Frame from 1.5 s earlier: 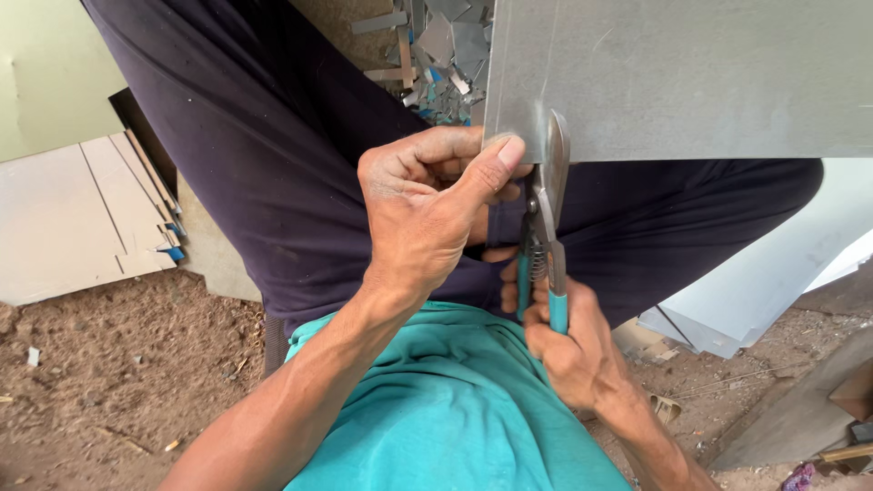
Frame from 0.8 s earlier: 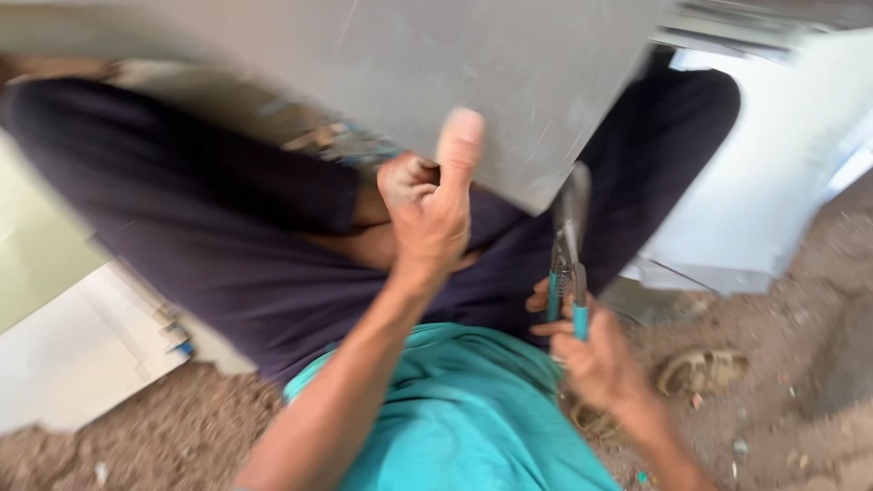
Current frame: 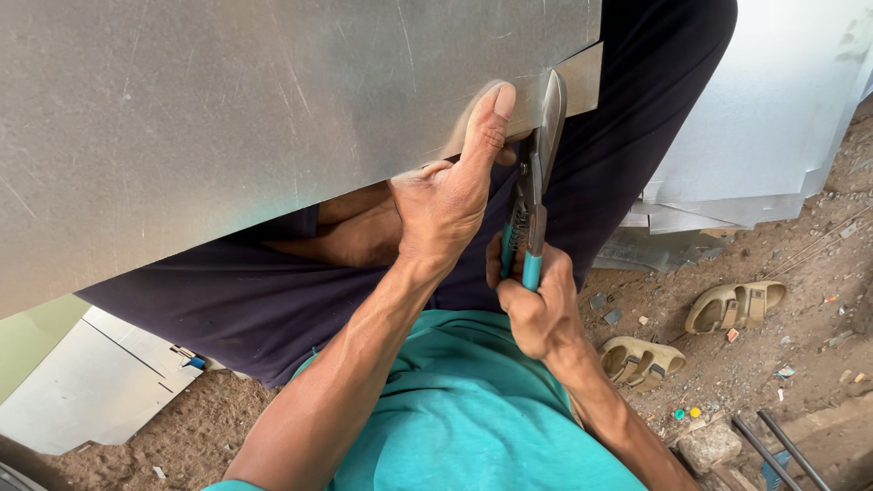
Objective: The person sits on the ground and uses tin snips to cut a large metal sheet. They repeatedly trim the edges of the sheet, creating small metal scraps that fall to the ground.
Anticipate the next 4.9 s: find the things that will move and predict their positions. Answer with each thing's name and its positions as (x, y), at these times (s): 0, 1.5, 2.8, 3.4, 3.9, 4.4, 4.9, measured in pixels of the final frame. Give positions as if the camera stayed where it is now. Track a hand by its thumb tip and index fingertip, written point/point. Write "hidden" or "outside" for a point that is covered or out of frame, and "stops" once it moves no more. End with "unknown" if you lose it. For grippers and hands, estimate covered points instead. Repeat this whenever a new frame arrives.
tin snips with teal handles: (535, 184) (384, 249) (549, 219) (535, 195) (545, 235) (519, 232) (447, 269)
large grey metal sheet: (273, 116) (324, 85) (268, 112) (293, 117) (242, 128) (220, 162) (380, 65)
left hand: (501, 124)/(496, 101) (228, 239)/(241, 212) (470, 135)/(473, 115) (497, 139)/(492, 118) (517, 113)/(496, 96) outside (285, 220)/(307, 198)
right hand: (507, 289)/(494, 270) (420, 362)/(381, 312) (525, 326)/(495, 270) (521, 301)/(498, 275) (536, 287)/(535, 279) (524, 315)/(509, 312) (471, 367)/(438, 308)

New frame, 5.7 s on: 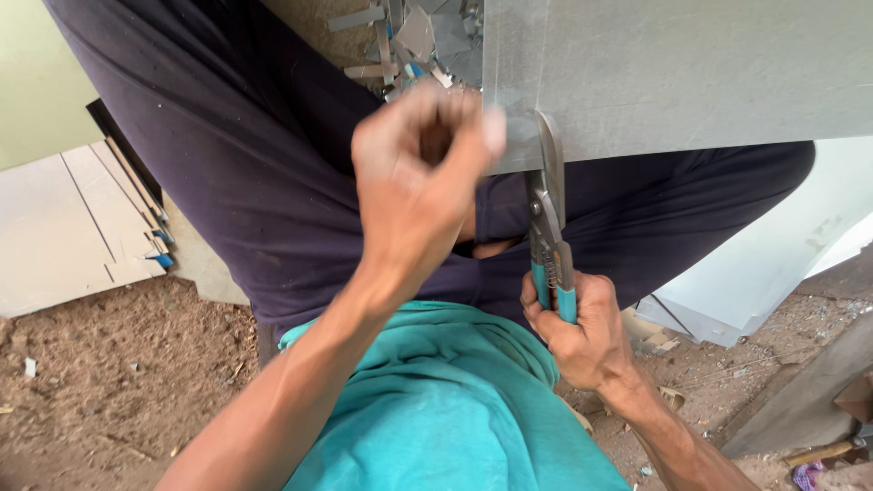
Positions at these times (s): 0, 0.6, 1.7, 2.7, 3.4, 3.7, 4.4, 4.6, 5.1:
tin snips with teal handles: (548, 225) (647, 273) (619, 262) (592, 241) (610, 232) (589, 210) (501, 154) (504, 160) (506, 149)
large grey metal sheet: (675, 75) (444, 33) outside (774, 218) (771, 226) stops
left hand: (503, 98)/(487, 133) (682, 161)/(676, 154) (689, 168)/(664, 149) (790, 303)/(781, 296) outside outside (416, 41)/(431, 36) (407, 30)/(422, 30) outside
right hand: (545, 312)/(532, 309) (587, 343)/(577, 280) (590, 318)/(586, 309) (544, 312)/(530, 314) (578, 284)/(562, 270) (562, 292)/(550, 265) (496, 279)/(459, 208) (499, 274)/(468, 222) (512, 253)/(500, 250)

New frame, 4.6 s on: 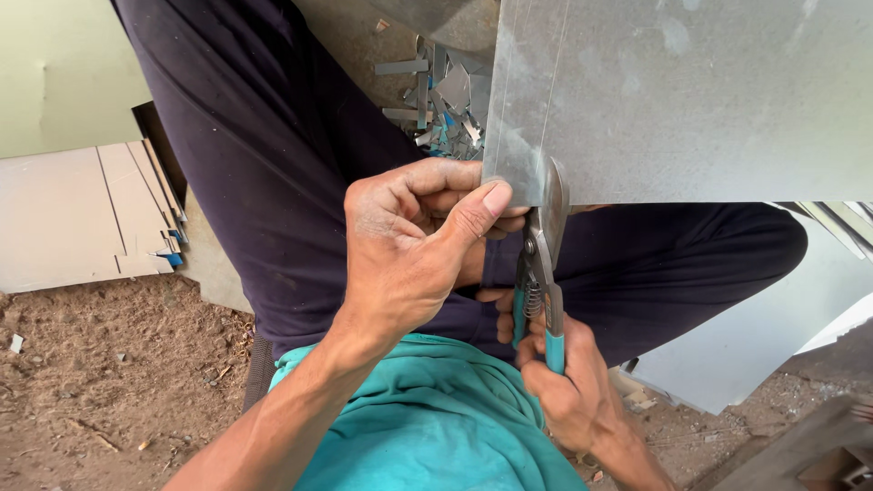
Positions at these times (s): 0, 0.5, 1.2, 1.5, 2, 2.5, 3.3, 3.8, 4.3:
tin snips with teal handles: (542, 262) (542, 249) (637, 297) (637, 293) (612, 312) (586, 310) (563, 266) (561, 258) (627, 307)
large grey metal sheet: (682, 98) (692, 103) (480, 95) (470, 107) (507, 91) (645, 112) (692, 138) (694, 139) (497, 91)
left hand: (500, 187)/(506, 179) outside/(512, 94) (661, 233)/(655, 219) (650, 239)/(644, 220) (714, 198)/(674, 166) (505, 135)/(494, 144) (527, 193)/(532, 183) (584, 59)/(532, 123) (686, 219)/(674, 204)
right hand: (529, 369)/(500, 310) (538, 345)/(527, 340) (588, 375)/(579, 312) (592, 372)/(581, 329) (600, 369)/(593, 365) (561, 376)/(543, 358) (553, 375)/(524, 312) (552, 350)/(538, 342) (579, 378)/(568, 324)

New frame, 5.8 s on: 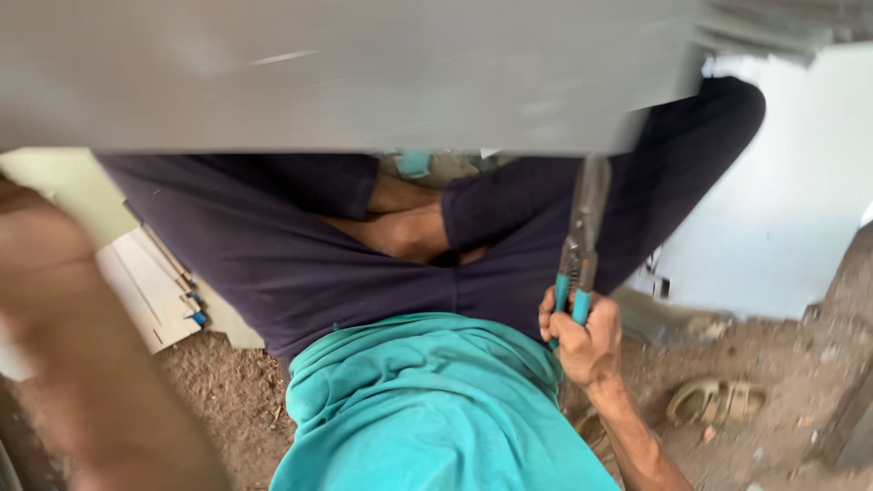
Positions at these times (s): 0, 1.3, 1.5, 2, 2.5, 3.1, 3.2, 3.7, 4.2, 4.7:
tin snips with teal handles: (580, 252) (423, 225) (436, 231) (567, 234) (573, 223) (587, 249) (600, 247) (502, 259) (462, 227) (471, 225)
large grey metal sheet: (341, 75) (457, 69) (475, 66) (387, 87) (392, 99) (348, 80) (351, 84) (561, 43) (515, 86) (524, 85)
left hand: (37, 138)/(39, 125) (293, 111)/(299, 152) (255, 24)/(291, 110) (561, 145)/(562, 139) (567, 153)/(564, 144) (586, 145)/(567, 142) (554, 182)/(545, 177) (352, 142)/(363, 149) (378, 174)/(379, 172) (370, 95)/(365, 154)
right hand: (557, 319)/(544, 311) (438, 319)/(431, 320) (470, 318)/(444, 302) (540, 328)/(524, 274) (546, 316)/(528, 282) (570, 307)/(562, 301) (565, 314)/(555, 309) (510, 344)/(489, 317) (473, 336)/(441, 280) (473, 307)/(463, 304)

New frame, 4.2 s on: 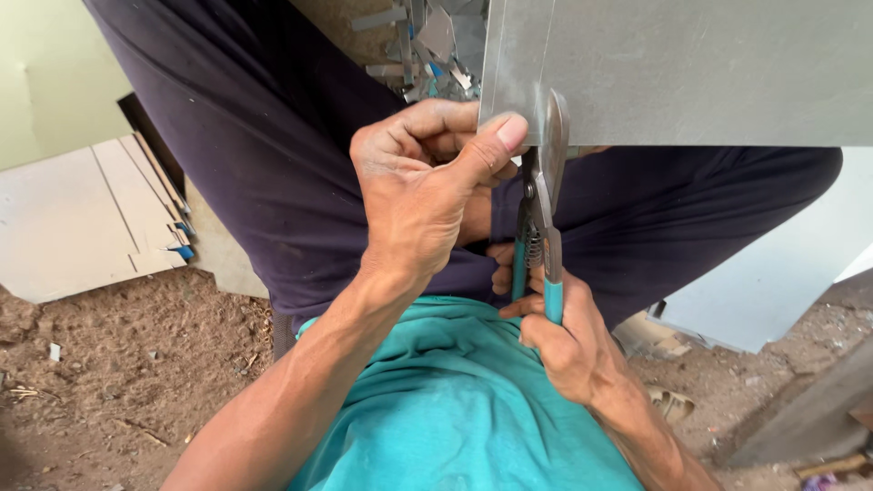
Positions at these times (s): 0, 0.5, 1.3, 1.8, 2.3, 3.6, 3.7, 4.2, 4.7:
tin snips with teal handles: (542, 209) (542, 208) (655, 224) (649, 218) (633, 238) (588, 243) (590, 232) (547, 184) (521, 140)
large grey metal sheet: (682, 71) (692, 73) (473, 32) (477, 42) outside (800, 226) stops
left hand: (503, 131)/(495, 128) (535, 34)/(491, 102) (688, 149)/(683, 133) (685, 150)/(683, 124) (685, 177)/(666, 134) outside outside outside (451, 18)/(455, 11)
right hand: (529, 326)/(498, 258) (522, 292)/(511, 287) (594, 305)/(585, 248) (593, 280)/(586, 275) (604, 298)/(594, 290) (562, 293)/(542, 282) (563, 290)/(543, 281) (539, 284)/(506, 241) (504, 258)/(471, 191)

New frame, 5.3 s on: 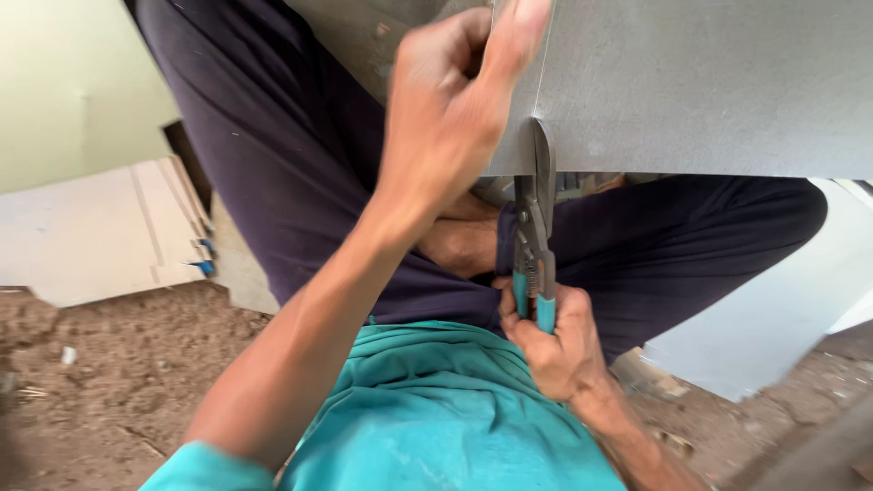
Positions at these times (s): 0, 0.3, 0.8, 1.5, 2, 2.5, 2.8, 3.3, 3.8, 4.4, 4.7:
tin snips with teal handles: (535, 229) (590, 292) (668, 295) (634, 286) (599, 298) (567, 271) (576, 262) (580, 257) (670, 306) (674, 274) (687, 275)
large grey metal sheet: (689, 85) (571, 61) (589, 102) (622, 95) (543, 75) (748, 147) (737, 150) (750, 158) (568, 88) (575, 100) (587, 75)
left hand: (526, 15)/(492, 89) (544, 141)/(540, 186) (696, 227)/(697, 214) (743, 180)/(699, 176) (386, 11)/(391, 78) (529, 188)/(536, 179) (536, 196)/(541, 185) (618, 64)/(556, 132) (701, 209)/(692, 196) (721, 216)/(708, 197) (777, 184)/(758, 163)
right hand: (520, 319)/(506, 312) (592, 364)/(566, 322) (611, 364)/(601, 307) (630, 355)/(628, 347) (579, 359)/(569, 356) (549, 378)/(523, 312) (555, 369)/(529, 313) (562, 345)/(551, 343) (606, 371)/(601, 311) (615, 336)/(603, 321) (667, 336)/(663, 330)

